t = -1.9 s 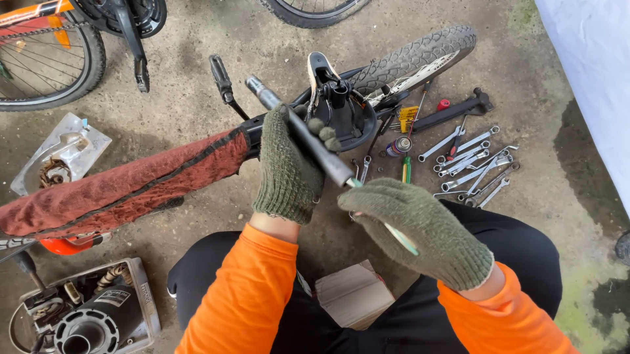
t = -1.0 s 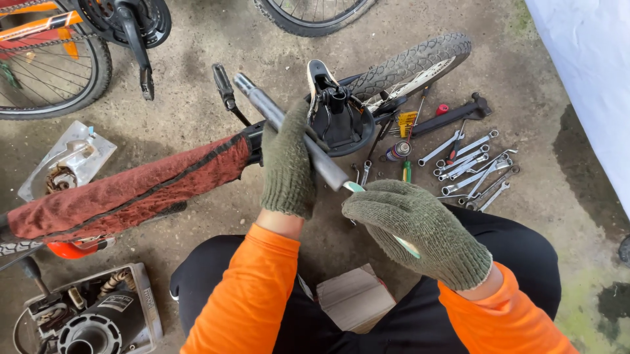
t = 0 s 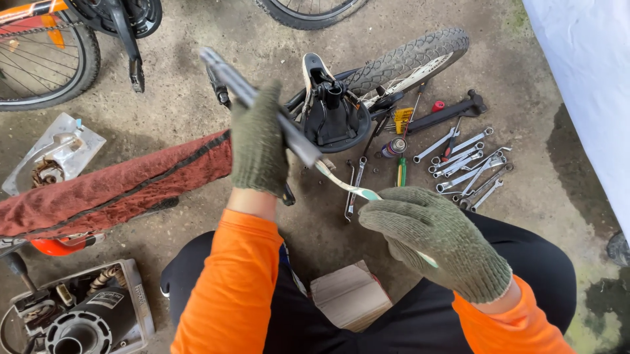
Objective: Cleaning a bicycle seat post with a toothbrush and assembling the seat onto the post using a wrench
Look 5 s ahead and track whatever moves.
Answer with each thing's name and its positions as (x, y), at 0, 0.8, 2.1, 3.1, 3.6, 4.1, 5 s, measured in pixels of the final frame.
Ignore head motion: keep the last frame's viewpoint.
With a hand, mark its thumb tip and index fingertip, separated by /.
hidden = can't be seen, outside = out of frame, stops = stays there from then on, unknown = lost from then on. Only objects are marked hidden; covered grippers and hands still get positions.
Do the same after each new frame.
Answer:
metal seat post: (261, 106) (302, 115) (418, 114) (429, 78) (489, 129) (463, 217) (417, 218)
white and green toothbrush: (376, 202) (387, 193) (372, 198) stops
bicycle saddle: (332, 106) (332, 106) (332, 93) (330, 108) (317, 142) (323, 174) (330, 177)
left hand: (274, 84)/(268, 88) (290, 92)/(307, 100) (356, 103)/(359, 107) (317, 129)/(314, 138) (298, 178)/(304, 164) (302, 215)/(299, 189) (315, 198)/(305, 179)
right hand: (385, 240)/(364, 218) (370, 224)/(372, 204) (404, 149)/(423, 112) (423, 73)/(442, 66) (531, 132)/(524, 109) (491, 229)/(493, 200) (397, 222)/(409, 209)

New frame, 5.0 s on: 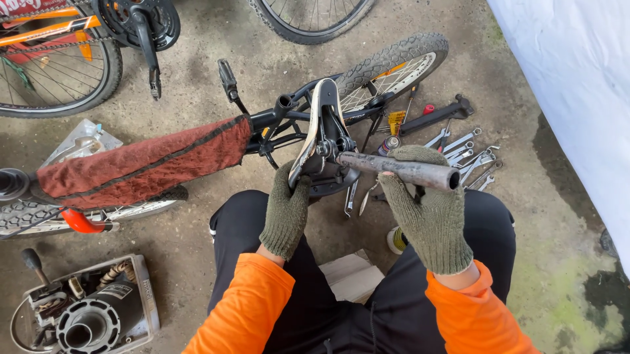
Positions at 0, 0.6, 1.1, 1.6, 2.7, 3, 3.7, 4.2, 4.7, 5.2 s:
metal seat post: (399, 169) (381, 155) (375, 133) (408, 136) (420, 169) (401, 197) (387, 178) (353, 188) (342, 191) (354, 196)
bicycle saddle: (325, 145) (327, 143) (325, 140) (337, 142) (326, 153) (316, 148) (332, 197) (333, 198) (334, 208) (336, 212)
left hand: (312, 171)/(304, 159) (310, 173)/(308, 162) (312, 168)/(309, 162) (331, 174)/(326, 170) (317, 164)/(311, 143) (310, 171)/(301, 137) (325, 168)/(333, 165) (323, 170)/(336, 174) (328, 176)/(343, 178) (331, 178)/(343, 185)
right hand: (382, 175)/(392, 161) (347, 188)/(355, 171) (342, 212)/(339, 164) (356, 151)/(367, 144) (374, 168)/(363, 159) (378, 183)/(359, 160) (343, 202)/(351, 183) (331, 226)/(349, 187) (332, 227)/(348, 165) (341, 227)/(340, 206)

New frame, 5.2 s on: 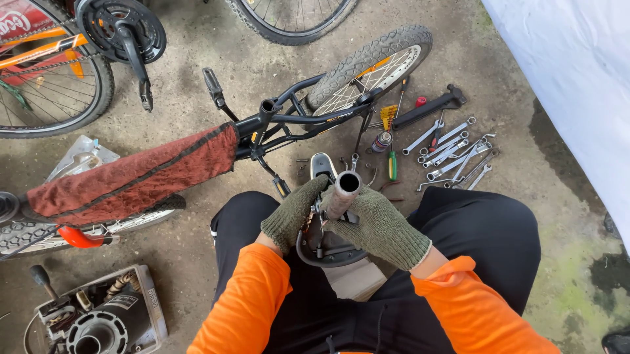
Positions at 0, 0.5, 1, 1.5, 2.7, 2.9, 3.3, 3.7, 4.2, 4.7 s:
metal seat post: (341, 196) (384, 178) (388, 161) (385, 155) (378, 159) (383, 157) (382, 158) (387, 157) (400, 154) (400, 157)
bicycle saddle: (327, 213) (335, 195) (344, 189) stops
left hand: (318, 180)/(332, 187) (320, 179)/(320, 161) (339, 189)/(335, 173) (335, 187)/(336, 168) (335, 180)/(336, 175) (338, 184)/(337, 170) (337, 182)/(338, 168) (335, 183)/(336, 172) (336, 181)/(335, 166) (335, 178)/(334, 166)
right hand: (330, 228)/(327, 206) (340, 209)/(344, 199) (344, 200)/(345, 177) (345, 198)/(348, 175) (344, 199)/(346, 177) (346, 198)/(348, 176) stops

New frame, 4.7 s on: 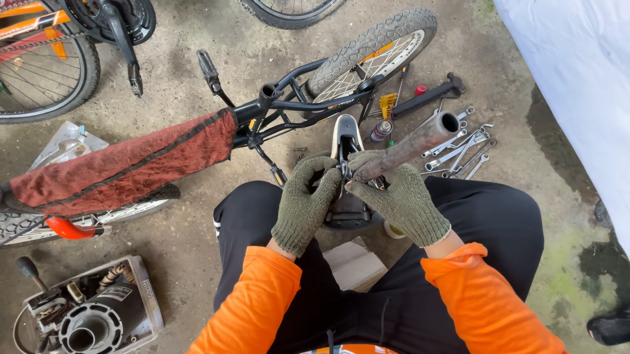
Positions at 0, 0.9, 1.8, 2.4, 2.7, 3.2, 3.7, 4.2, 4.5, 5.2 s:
metal seat post: (406, 148) (411, 146) (394, 149) (384, 146) (389, 166) (394, 173) (392, 169) (390, 173) (392, 176) (381, 204)
bicycle saddle: (346, 178) (348, 175) (321, 192) (286, 178) (290, 179) (291, 180) (296, 180) (292, 179) (293, 179) (287, 189)
left hand: (337, 170)/(336, 157) (343, 168)/(341, 152) (305, 152)/(330, 152) (260, 132)/(300, 132) (268, 134)/(300, 131) (275, 139)/(296, 130) (283, 139)/(298, 130) (281, 138)/(297, 129) (281, 140)/(299, 131) (275, 143)/(276, 125)
right hand: (353, 189)/(352, 167) (353, 188)/(354, 165) (331, 200)/(333, 166) (380, 144)/(384, 131) (382, 169)/(390, 158) (378, 174)/(389, 164) (380, 166)/(383, 157) (372, 171)/(377, 162) (362, 184)/(358, 168) (320, 214)/(320, 193)

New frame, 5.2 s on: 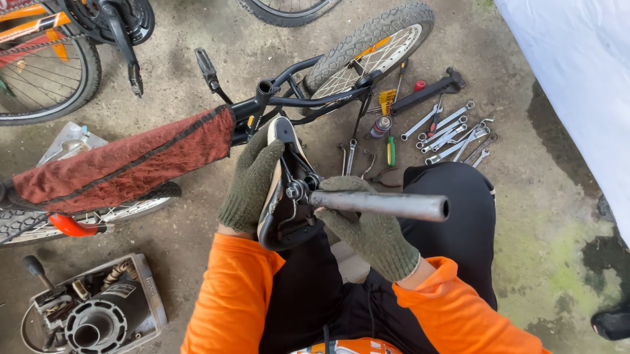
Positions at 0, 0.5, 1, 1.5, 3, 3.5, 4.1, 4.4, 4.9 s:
metal seat post: (380, 204) (324, 207) (256, 207) (258, 216) (321, 116) (323, 113) (319, 108) (315, 101) (308, 97)
bicycle saddle: (287, 189) (290, 192) (297, 192) (316, 152) (341, 14) (343, 17) (326, 13) (312, 21) (283, 20)
left hand: (276, 143)/(277, 126) (281, 196)/(274, 153) (302, 200)/(289, 185) (213, 199)/(273, 206) (343, 86)/(327, 47) (340, 72)/(325, 38) (338, 69)/(328, 38) (331, 76)/(314, 43) (320, 72)/(305, 45)
right hand: (320, 214)/(320, 193) (295, 221)/(294, 205) (295, 216)/(313, 165) (327, 195)/(335, 156) (397, 55)/(406, 17) (413, 55)/(427, 2) (401, 96)/(404, 86) (352, 171)/(356, 168) (344, 199)/(359, 195)

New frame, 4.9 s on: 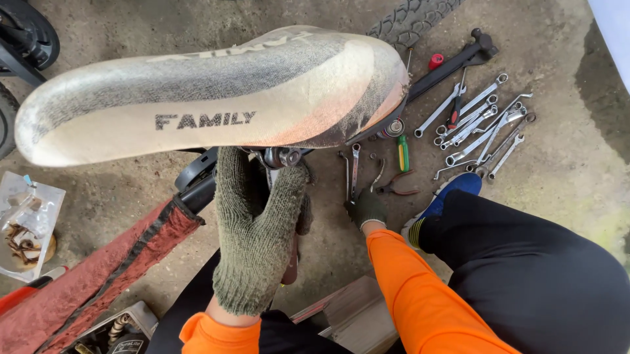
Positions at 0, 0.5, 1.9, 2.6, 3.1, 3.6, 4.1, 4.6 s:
metal seat post: (283, 216) (294, 211) (298, 236) (308, 258) (325, 271) (335, 259) (321, 230) (313, 191)
bicycle saddle: (222, 98) (253, 94) (265, 103) (268, 140) (316, 159) (339, 161) (302, 120) (274, 76)
chrome offset ring wrench: (354, 174) (358, 174) (470, 314) hidden (616, 353) (584, 294) (564, 330) hidden
left hand: (296, 175)/(267, 122) (310, 173)/(282, 122) (276, 177)/(300, 150) (282, 209)/(293, 166) (320, 217)/(331, 168) (336, 210)/(346, 163) (281, 184)/(305, 139) (277, 208)/(285, 173)
right hand: (349, 205)/(365, 197) (357, 180)/(359, 180) (413, 189)/(419, 169) (429, 278)/(403, 243) (514, 220)/(537, 147) (432, 202)/(486, 143) (487, 210)/(529, 162) (414, 276)/(396, 249)

